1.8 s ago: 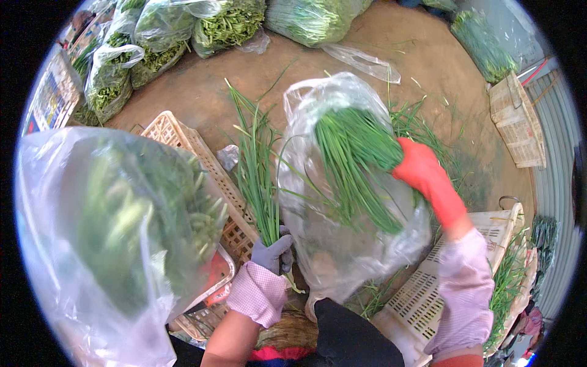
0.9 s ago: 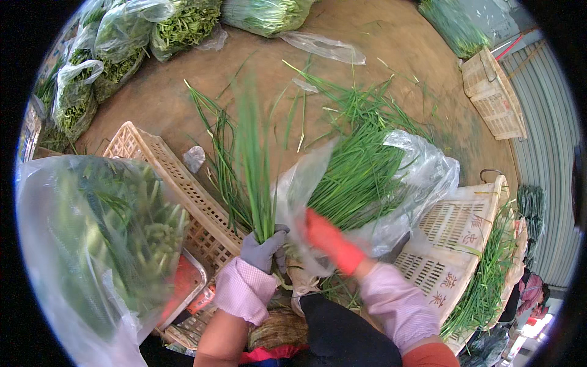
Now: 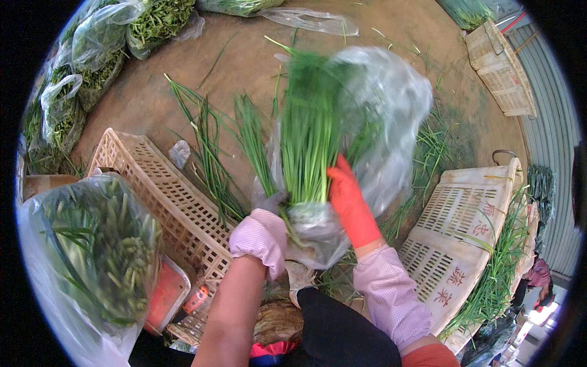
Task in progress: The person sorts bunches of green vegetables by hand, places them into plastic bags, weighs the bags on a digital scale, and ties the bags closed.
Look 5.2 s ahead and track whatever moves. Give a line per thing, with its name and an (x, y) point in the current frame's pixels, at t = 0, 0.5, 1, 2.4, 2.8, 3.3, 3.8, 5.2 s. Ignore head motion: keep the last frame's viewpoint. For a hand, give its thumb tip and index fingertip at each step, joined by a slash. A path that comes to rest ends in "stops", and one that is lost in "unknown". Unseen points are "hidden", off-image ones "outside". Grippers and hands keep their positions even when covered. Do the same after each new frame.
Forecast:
clear plastic bag full of chives: (92, 257) (92, 257) (92, 257) (92, 257) (92, 257) (92, 257) (92, 257) (95, 346)
bunch of green chives: (257, 151) (269, 169) (239, 165) (271, 173) (274, 157) (337, 150) hidden (97, 304)
left hand: (289, 204)/(285, 193) (292, 246)/(290, 233) (290, 220)/(286, 213) (295, 247)/(307, 233) (297, 276)/(307, 255) (328, 266)/(316, 239) unknown
right hand: (326, 169)/(329, 152) (347, 191)/(347, 189) (345, 202)/(356, 187) (416, 189)/(414, 181) (361, 208)/(352, 199) (358, 242)/(310, 215) unknown

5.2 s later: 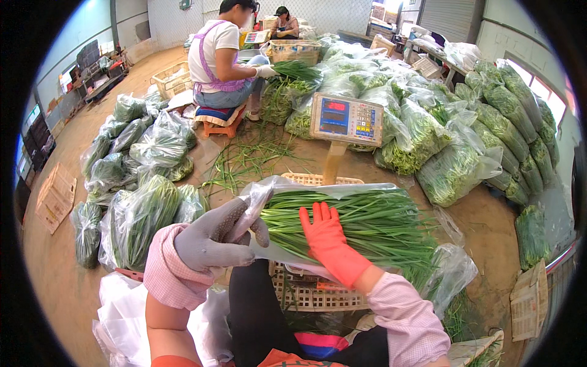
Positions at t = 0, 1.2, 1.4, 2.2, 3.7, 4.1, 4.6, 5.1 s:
clear plastic bag full of chives: (335, 225) (331, 216) (331, 216) (331, 216) (331, 216) (331, 216) (331, 216) (348, 223)
bunch of green chives: hidden (382, 184) (376, 190) (498, 241) (444, 294) (424, 299) stops
left hand: (251, 260)/(264, 217) (387, 212)/(371, 181) (381, 199)/(372, 183) (352, 239)/(339, 241) (319, 319)/(320, 315) (330, 309)/(334, 302) (313, 241)/(291, 212) (292, 270)/(287, 233)
right hand: (305, 222)/(305, 206) (386, 219)/(398, 193) (379, 231)/(393, 198) (532, 198)/(545, 160) (409, 286)/(414, 269) (396, 288)/(403, 273) (359, 239)/(368, 210) (447, 219)/(453, 203)

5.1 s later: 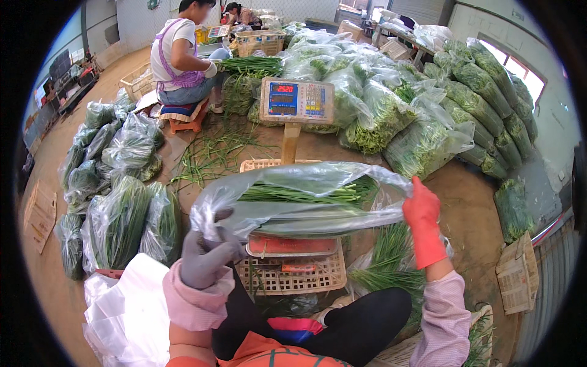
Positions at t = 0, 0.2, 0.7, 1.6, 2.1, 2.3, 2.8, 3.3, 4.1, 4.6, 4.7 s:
clear plastic bag full of chives: (301, 202) (298, 201) (299, 194) (276, 197) (294, 196) (293, 194) (296, 198) (312, 187) (306, 200) (279, 200) (262, 198)
left hand: (234, 247)/(231, 213) (193, 233)/(193, 191) (182, 245)/(154, 220) (300, 230)/(303, 231) (269, 179)/(272, 172) (256, 181)/(266, 170) (233, 157)/(251, 162) (290, 213)/(294, 202) (256, 188)/(255, 164) (281, 191)/(288, 177) (240, 178)/(245, 169)
right hand: (411, 194)/(417, 177) (425, 159)/(423, 153) (427, 185)/(444, 166) (306, 206)/(289, 189) (329, 191)/(326, 186) (334, 182)/(334, 175) (353, 194)/(335, 197) (321, 190)/(303, 168) (364, 207)/(364, 200) (360, 206)/(356, 201) (358, 202)/(354, 198)

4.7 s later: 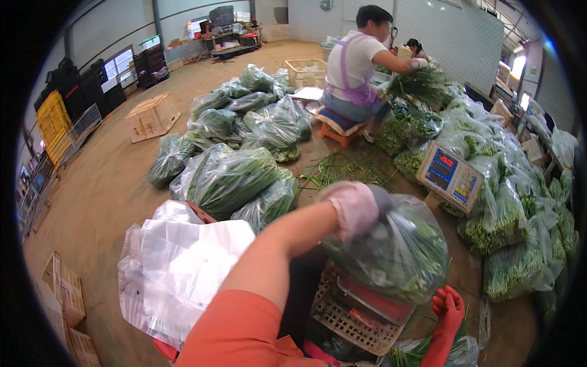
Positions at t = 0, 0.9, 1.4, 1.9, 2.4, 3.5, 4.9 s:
clear plastic bag full of chives: (390, 248) (209, 172) stops
clear plastic bag with handles: hidden (195, 264) (210, 270) (199, 278) (291, 318) (362, 297) (401, 305)
left hand: (375, 217)/(382, 210) (255, 233)/(249, 229) (233, 263)/(234, 263) (283, 266)/(274, 261) (346, 274)/(339, 266) (372, 312)/(371, 312) (383, 289)/(418, 245)
right hand: (449, 294)/(448, 288) (437, 301)/(432, 301) (434, 299)/(422, 304) (316, 324)/(326, 294) (327, 302)/(329, 307) (375, 312)/(383, 310) (460, 306)/(461, 311)

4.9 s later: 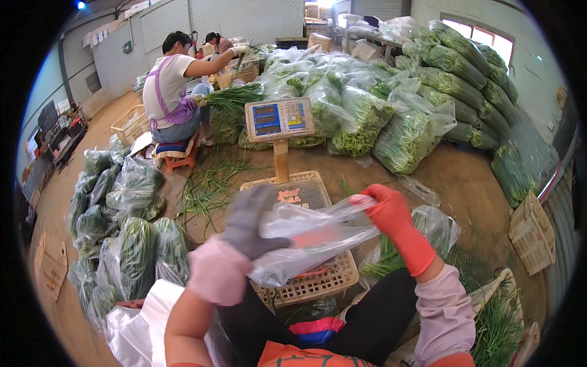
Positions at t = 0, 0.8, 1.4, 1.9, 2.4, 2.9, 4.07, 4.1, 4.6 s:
bunch of green chives: (390, 266) (390, 266) (390, 266) (390, 266) (390, 266) (411, 264) (302, 132) (285, 131) (281, 206)
clear plastic bag with handles: (303, 239) (304, 186) (274, 191) (282, 217) (282, 217) (282, 217) (280, 227) (285, 226) (270, 207)
left hand: (282, 241)/(271, 187) (225, 216)/(229, 212) (209, 186)/(186, 163) (204, 198)/(190, 167) (382, 262)/(383, 258) (358, 290)/(358, 288) (217, 199)/(210, 205) (220, 198)/(218, 204) (180, 177)/(182, 175)
right hand: (357, 197)/(364, 199) (380, 190)/(371, 176) (329, 140)/(329, 131) (354, 156)/(354, 140) (384, 277)/(378, 276) (376, 277)/(363, 278) (299, 207)/(300, 186) (291, 207)/(294, 189) (328, 224)/(323, 211)

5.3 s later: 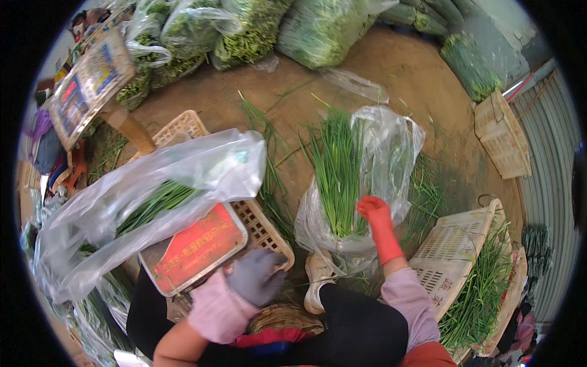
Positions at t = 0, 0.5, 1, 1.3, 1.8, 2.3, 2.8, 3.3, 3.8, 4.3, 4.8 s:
bunch of green chives: (338, 174) (338, 174) (335, 183) (354, 186) (344, 181) (335, 188) (338, 188) (334, 178) (332, 179) (339, 186) (331, 185)
left hand: (282, 277)/(284, 258) (325, 253)/(329, 240) (319, 262)/(319, 253) (317, 261)/(316, 253) (330, 244)/(326, 237) (330, 217)/(335, 225) (333, 236)/(343, 239) (332, 236)/(336, 237) (323, 215)/(321, 214) (317, 244)/(311, 226) (334, 250)/(329, 239)
right hand: (364, 201)/(363, 198) (337, 262)/(333, 259) (336, 237)/(355, 220) (362, 235)/(352, 221) (350, 222)/(349, 222) (330, 250)/(330, 255) (341, 247)/(331, 260) (320, 207)/(320, 191) (390, 235)/(393, 227) (337, 208)/(326, 206) (363, 210)/(355, 206)

